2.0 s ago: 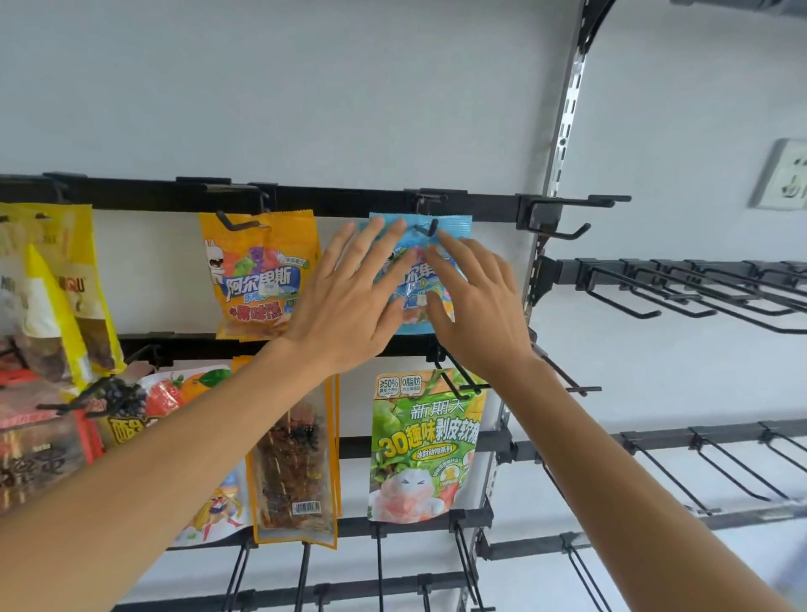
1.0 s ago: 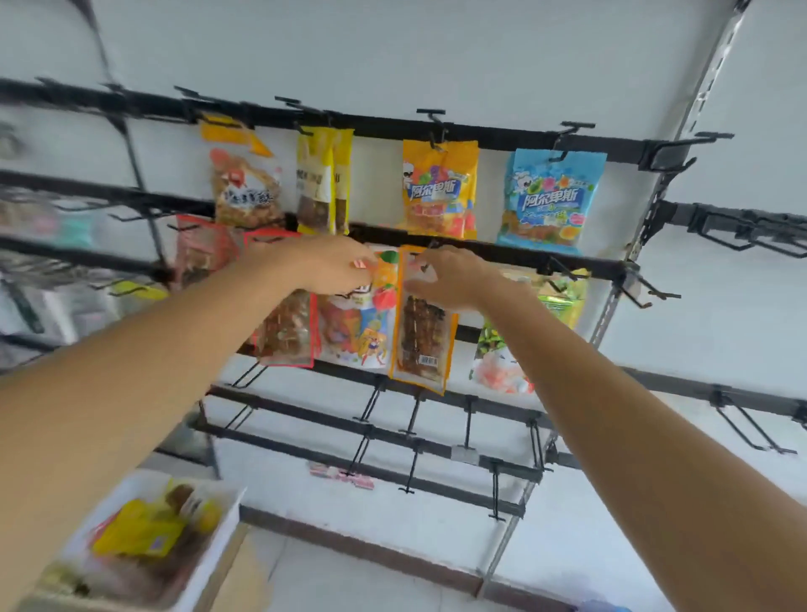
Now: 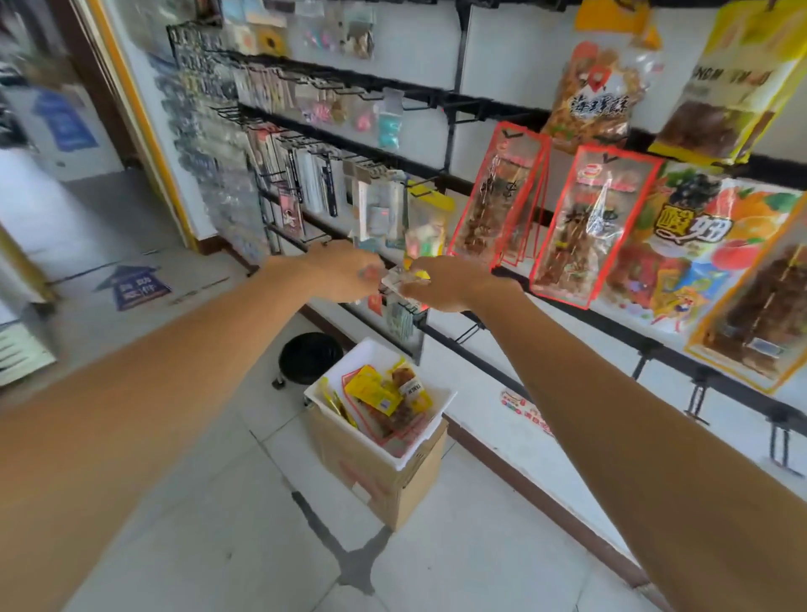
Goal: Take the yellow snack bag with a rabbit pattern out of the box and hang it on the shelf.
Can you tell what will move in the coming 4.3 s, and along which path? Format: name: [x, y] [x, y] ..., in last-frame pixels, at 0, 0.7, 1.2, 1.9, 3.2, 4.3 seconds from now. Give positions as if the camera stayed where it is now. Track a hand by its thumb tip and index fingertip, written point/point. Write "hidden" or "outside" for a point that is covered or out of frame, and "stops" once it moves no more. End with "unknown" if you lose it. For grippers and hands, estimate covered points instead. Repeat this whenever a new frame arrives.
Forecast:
yellow rabbit snack bag with cola gummies: [373, 390] [373, 390] [373, 390] [373, 374] [384, 259] [512, 160]
left hand: [378, 275]/[378, 272] [355, 340]/[360, 336] [355, 374]/[360, 370] [347, 385]/[347, 376] [369, 253]/[373, 248] [495, 134]/[504, 118]
right hand: [401, 286]/[411, 269] [380, 334]/[387, 331] [365, 384]/[371, 374] [373, 377]/[374, 378] [402, 237]/[399, 239] [557, 99]/[556, 112]

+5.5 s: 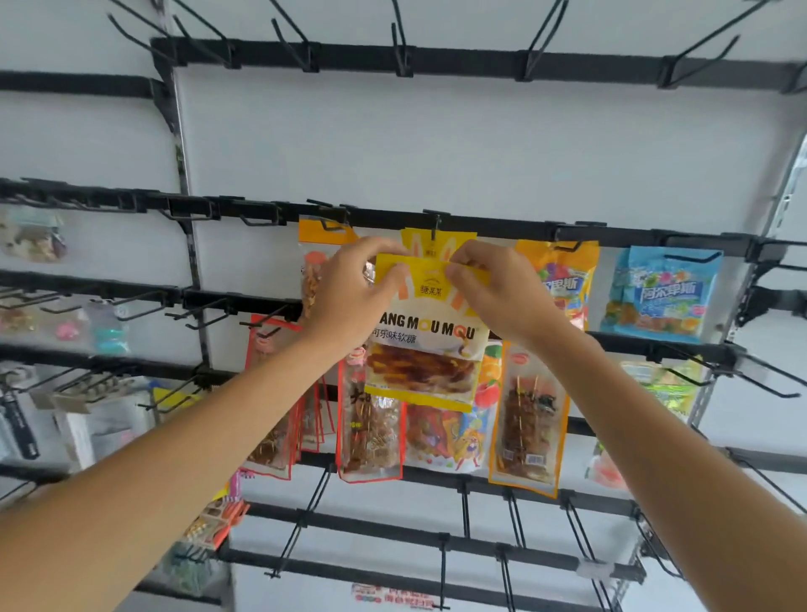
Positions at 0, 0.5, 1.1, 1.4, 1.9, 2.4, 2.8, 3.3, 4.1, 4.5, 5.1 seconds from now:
yellow rabbit snack bag with cola gummies: [426, 331] [422, 285] [428, 285] [433, 285] [428, 289] [433, 285] [430, 278] stops
left hand: [402, 262]/[407, 246] [398, 280]/[417, 239] [411, 271]/[431, 232] [413, 272]/[432, 233] [413, 280]/[429, 248] [430, 300]/[432, 251] [426, 310]/[433, 266] [377, 373]/[375, 343] outside outside outside
right hand: [450, 265]/[449, 279] [442, 225]/[441, 234] [449, 225]/[446, 235] [443, 221]/[442, 236] [445, 230]/[446, 234] [448, 275]/[455, 274] [444, 301]/[442, 292] [394, 372]/[397, 345] outside outside outside

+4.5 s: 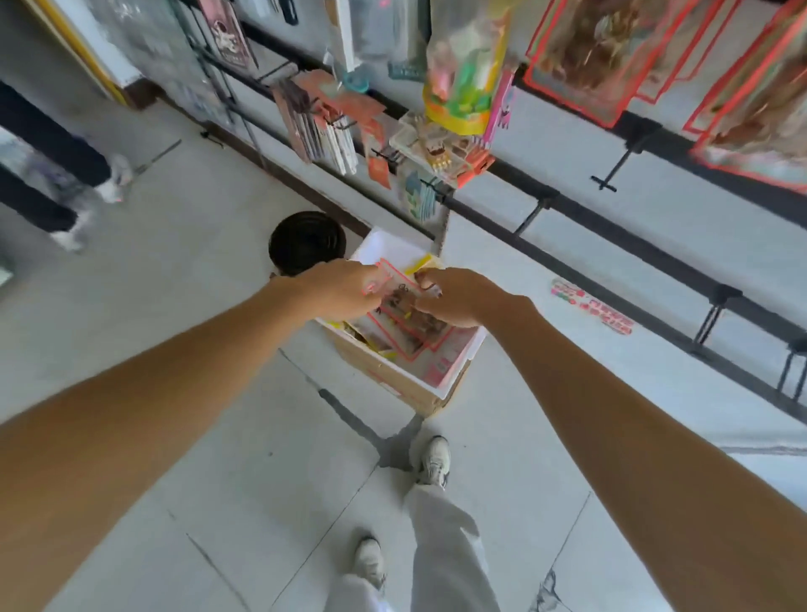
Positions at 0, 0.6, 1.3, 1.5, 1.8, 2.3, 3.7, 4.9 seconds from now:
red-edged clear skewer snack pack: [410, 308] [410, 308] [397, 311] [398, 307] [398, 285] [422, 202] outside outside
left hand: [377, 296]/[380, 283] [374, 294]/[376, 288] [375, 310]/[376, 307] [373, 307]/[376, 307] [369, 296]/[373, 296] [363, 229]/[367, 221] unknown
right hand: [419, 299]/[422, 287] [391, 288]/[391, 282] [387, 283]/[391, 280] [390, 277]/[393, 280] [402, 257]/[402, 260] [433, 171]/[433, 174] unknown

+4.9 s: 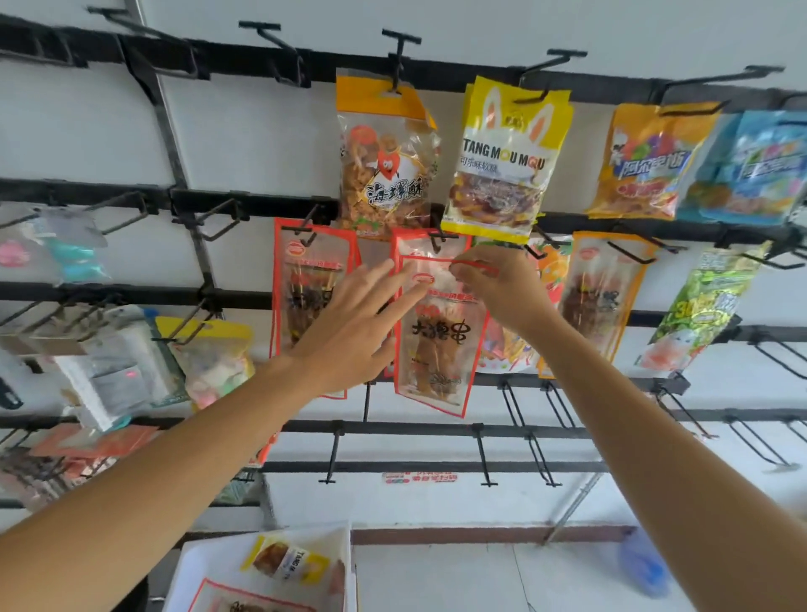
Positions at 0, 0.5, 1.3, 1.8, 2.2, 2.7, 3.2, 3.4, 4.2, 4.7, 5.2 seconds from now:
red-edged clear skewer snack pack: [438, 333] [427, 311] stops
red-edged clear skewer snack pack: [246, 602] [246, 602] [246, 602] [246, 602] [246, 602] [246, 602] [246, 602] [246, 602] [246, 602] outside outside
left hand: [393, 331]/[423, 280] [402, 300]/[430, 257] [429, 295]/[434, 259] [405, 313]/[418, 279] [371, 338]/[389, 309] [263, 450]/[274, 401] [129, 525]/[149, 477] [130, 554]/[153, 512] outside/[205, 599] outside outside
right hand: [454, 266]/[450, 269] [449, 248]/[446, 254] [463, 279]/[465, 278] [439, 301]/[430, 282] [423, 329]/[411, 315] [326, 421]/[326, 387] [207, 495]/[211, 456] [197, 519]/[203, 485] [253, 599]/[254, 590] outside/[258, 588] outside/[249, 607]

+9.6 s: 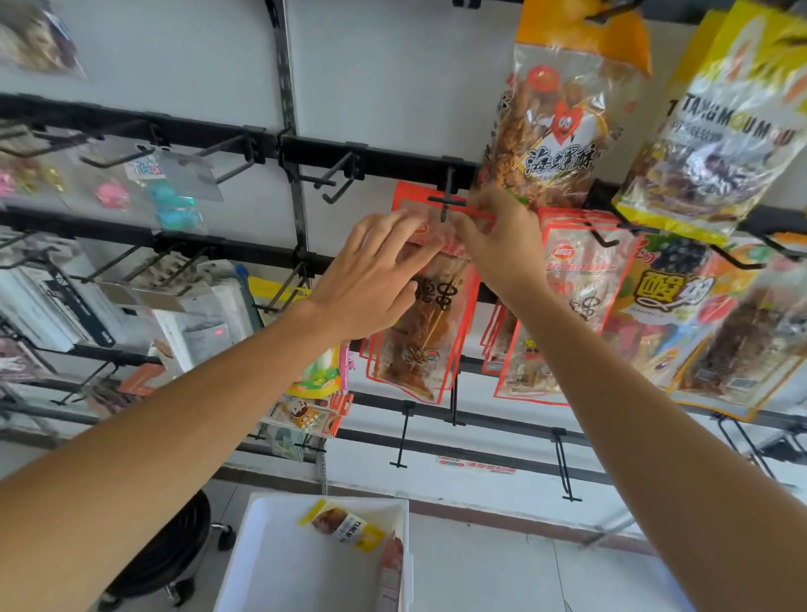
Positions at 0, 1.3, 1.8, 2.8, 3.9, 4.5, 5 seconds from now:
red-edged clear skewer snack pack: [429, 305] [416, 279] stops
yellow rabbit snack bag: outside outside outside outside [283, 500] [272, 546] [256, 498]
left hand: [409, 275]/[430, 234] [177, 601]/[180, 539] outside outside [262, 414]/[249, 450] [228, 441]/[217, 458] [223, 398]/[234, 401]
right hand: [455, 211]/[462, 212] [243, 553]/[249, 522] outside/[243, 598] outside [261, 442]/[275, 444] [235, 470]/[258, 470] [326, 397]/[324, 355]

